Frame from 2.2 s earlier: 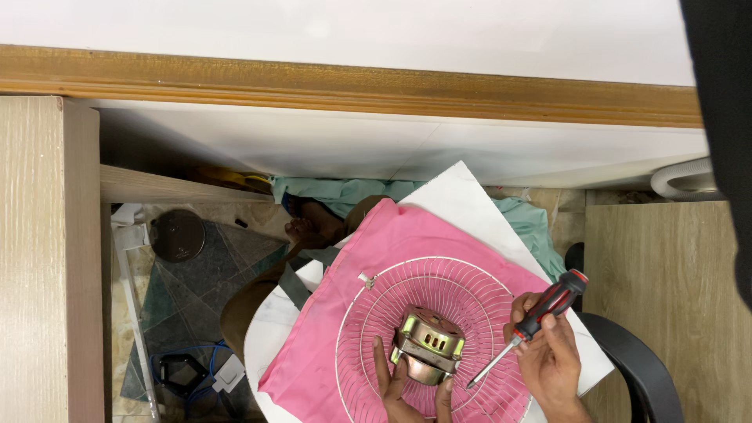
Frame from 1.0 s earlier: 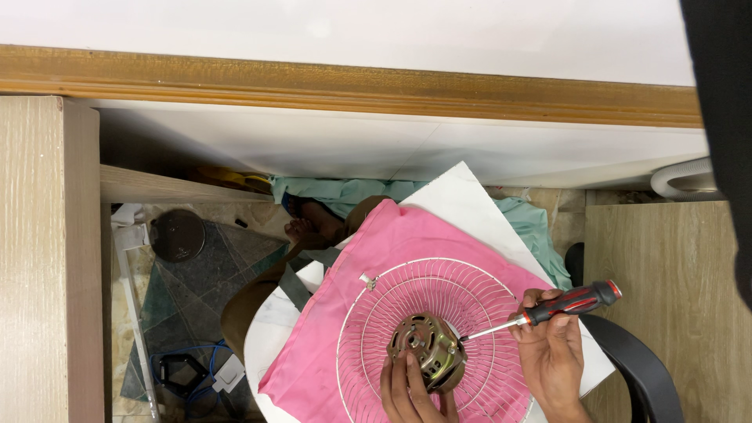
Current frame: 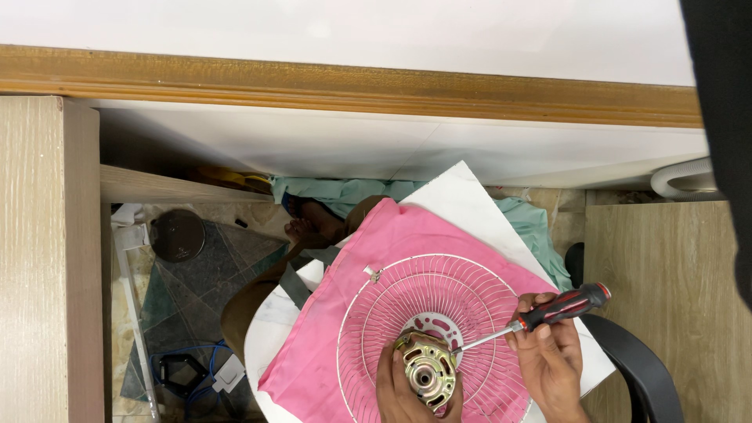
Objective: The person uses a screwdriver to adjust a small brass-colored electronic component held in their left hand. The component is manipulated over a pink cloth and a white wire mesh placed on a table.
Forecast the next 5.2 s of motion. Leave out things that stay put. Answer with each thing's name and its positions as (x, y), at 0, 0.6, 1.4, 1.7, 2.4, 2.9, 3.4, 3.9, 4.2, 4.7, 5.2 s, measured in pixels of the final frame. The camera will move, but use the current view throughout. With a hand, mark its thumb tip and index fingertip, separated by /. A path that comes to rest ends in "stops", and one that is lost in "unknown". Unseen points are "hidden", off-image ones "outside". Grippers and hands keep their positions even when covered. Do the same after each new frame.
red and black screwdriver: (535, 318) (537, 319) (553, 365) (547, 368) (544, 371) (541, 382) (529, 394) (530, 374) (529, 374) (539, 356) (566, 374)
left hand: (452, 366)/(394, 352) (443, 355)/(391, 348) (458, 363)/(430, 345) (456, 360)/(435, 343) (455, 361)/(435, 345) (456, 361)/(435, 344) (458, 360)/(434, 345) (457, 362)/(437, 345) (457, 364)/(437, 346) (457, 358)/(436, 343) (454, 371)/(424, 356)
right hand: (545, 325)/(538, 301) (551, 324)/(540, 300) (555, 383)/(551, 336) (542, 387)/(538, 344) (534, 387)/(534, 342) (534, 396)/(535, 353) (491, 390)/(507, 363) (510, 389)/(510, 352) (511, 388)/(511, 351) (528, 379)/(517, 330) (577, 390)/(560, 345)

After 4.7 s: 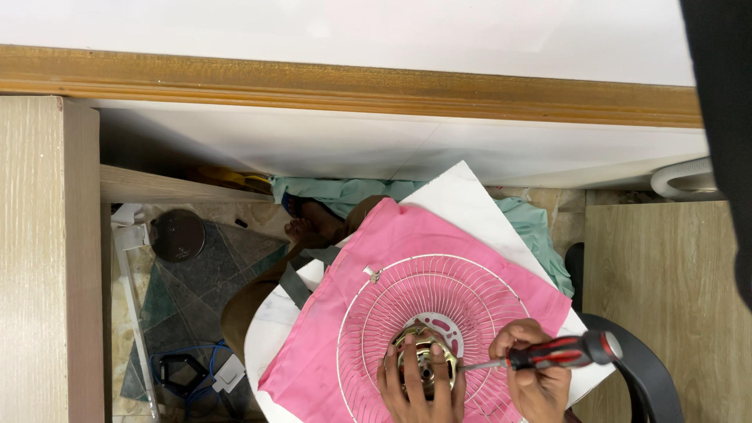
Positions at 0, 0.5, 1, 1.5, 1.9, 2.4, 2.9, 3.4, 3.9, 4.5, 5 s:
red and black screwdriver: (538, 356) (565, 375) (548, 369) (541, 359) (541, 344) (520, 330) (520, 333) (521, 335) (521, 333) (521, 334) (523, 339)
left hand: (457, 358)/(436, 343) (453, 372)/(423, 356) (439, 354)/(424, 344) (439, 358)/(416, 355) (445, 365)/(401, 359) (434, 359)/(394, 362) (431, 351)/(393, 353) stops
right hand: (527, 379)/(517, 330) (576, 391)/(560, 346) (541, 385)/(530, 344) (528, 375)/(518, 336) (530, 358)/(528, 321) (504, 345)/(502, 323) (503, 346)/(505, 311) (506, 351)/(516, 314) (502, 352)/(506, 318) (509, 347)/(516, 309) (502, 352)/(519, 312)

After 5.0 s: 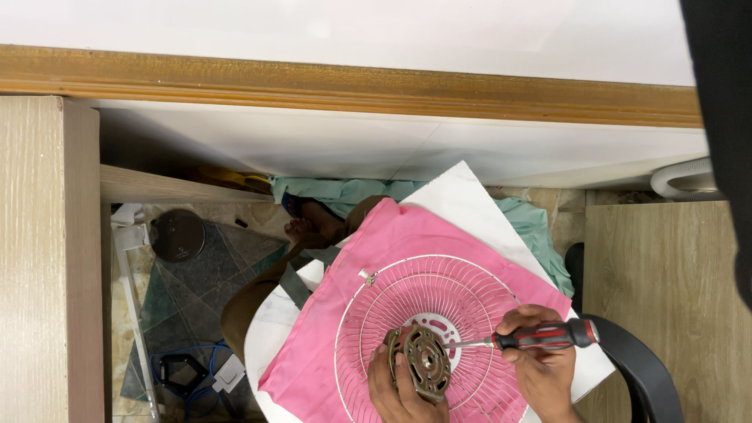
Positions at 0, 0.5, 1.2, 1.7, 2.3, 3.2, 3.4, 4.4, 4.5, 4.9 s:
brass-colored fan motor: (419, 363) (419, 363) (410, 364) (402, 369) (379, 356) (396, 364) (398, 364) (415, 358) stops
red and black screwdriver: (524, 338) (522, 330) (522, 329) (533, 328) (512, 327) (529, 339) (527, 344) (535, 361) stops
left hand: (428, 350)/(393, 354) (430, 354)/(395, 356) (439, 361)/(382, 357) (430, 366)/(369, 359) (414, 355)/(361, 351) (422, 360)/(367, 357) (430, 362)/(363, 360) (443, 353)/(378, 353) (443, 352)/(379, 352) (443, 368)/(380, 351)
right hand: (503, 351)/(520, 311) (502, 350)/(512, 317) (510, 348)/(510, 304) (537, 333)/(525, 317) (525, 329)/(502, 317) (545, 341)/(526, 325) (541, 349)/(520, 330) (541, 377)/(525, 347) (542, 376)/(526, 347) (541, 384)/(525, 350)

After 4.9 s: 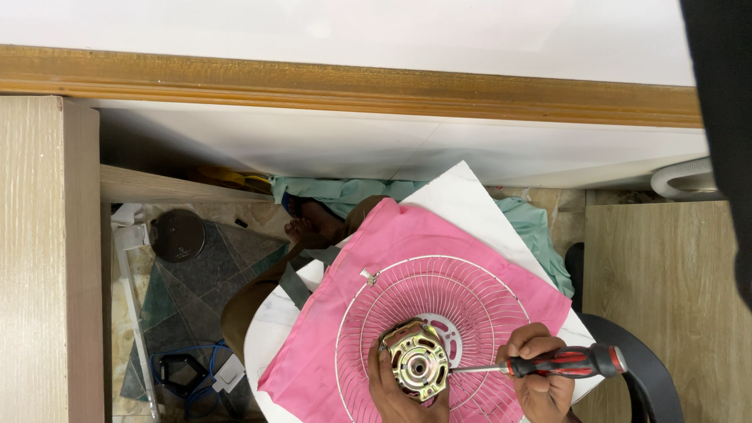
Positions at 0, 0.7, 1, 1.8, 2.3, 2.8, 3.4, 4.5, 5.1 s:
red and black screwdriver: (537, 364) (500, 328) (513, 324) (515, 320) (513, 318) (512, 318) (509, 316) (517, 318) (516, 321)
left hand: (442, 368)/(380, 351) (432, 361)/(396, 352) (436, 364)/(389, 349) (431, 372)/(387, 347) (430, 372)/(382, 347) (431, 373)/(384, 347) (427, 370)/(389, 348) (421, 359)/(386, 346) (417, 362)/(391, 350)
right hand: (540, 384)/(525, 351) (505, 333)/(505, 308) (524, 323)/(517, 302) (520, 320)/(519, 302) (517, 321)/(515, 304) (514, 322)/(514, 304) (509, 320)/(510, 303) (518, 321)/(519, 304) (514, 326)/(516, 308)

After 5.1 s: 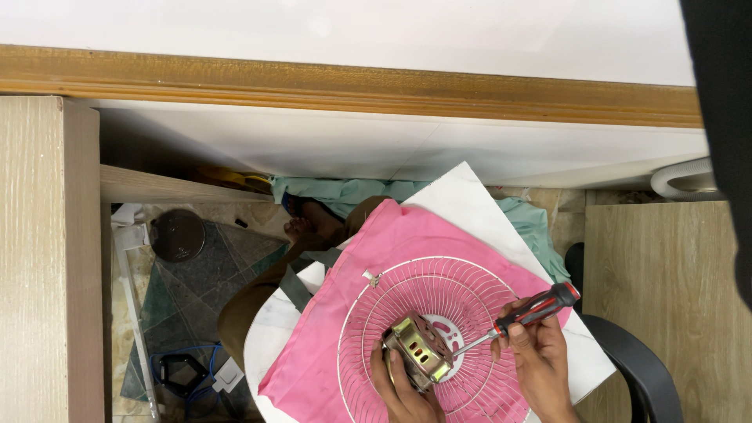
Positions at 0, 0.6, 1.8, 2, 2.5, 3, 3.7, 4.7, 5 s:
brass-colored fan motor: (417, 350) (413, 349) (419, 346) (417, 347) (410, 349) (404, 353) stops
red and black screwdriver: (516, 321) (516, 320) (512, 317) (515, 319) (517, 317) (501, 320) stops
left hand: (417, 362)/(390, 351) (411, 372)/(384, 350) (411, 368)/(391, 343) (414, 364)/(388, 345) (412, 372)/(380, 350) (401, 369)/(373, 354) (405, 374)/(370, 351) (406, 366)/(375, 353) (410, 371)/(373, 351)
right hand: (514, 326)/(516, 308) (512, 326)/(514, 309) (506, 323)/(510, 305) (514, 325)/(516, 308) (520, 319)/(520, 301) (501, 325)/(502, 308) (498, 323)/(500, 305) stops

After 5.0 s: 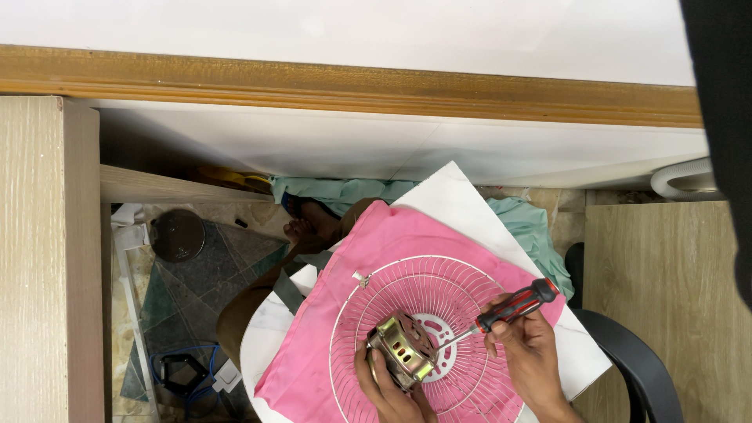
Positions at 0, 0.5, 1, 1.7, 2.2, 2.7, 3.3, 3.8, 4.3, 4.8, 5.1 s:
brass-colored fan motor: (402, 350) (401, 351) (406, 348) (436, 340) (465, 337) (462, 335) (426, 345) (405, 350) (416, 350) (448, 344) (471, 336)
red and black screwdriver: (497, 316) (493, 317) (507, 323) (537, 321) (572, 337) (567, 334) (524, 320) (497, 314) (515, 322) (554, 334) (574, 334)
left hand: (409, 370)/(372, 351) (407, 373)/(371, 351) (407, 378)/(376, 347) (430, 368)/(407, 333) (452, 364)/(444, 324) (452, 363)/(440, 322) (422, 369)/(400, 341) (406, 374)/(376, 352) (417, 373)/(388, 349) (441, 368)/(422, 337) (458, 363)/(450, 322)
right hand: (498, 322)/(496, 301) (492, 328)/(494, 300) (498, 331)/(496, 309) (538, 333)/(537, 307) (572, 340)/(568, 317) (570, 342)/(575, 311) (526, 335)/(525, 299) (507, 336)/(500, 301) (521, 340)/(513, 306) (553, 345)/(554, 316) (575, 350)/(574, 316)

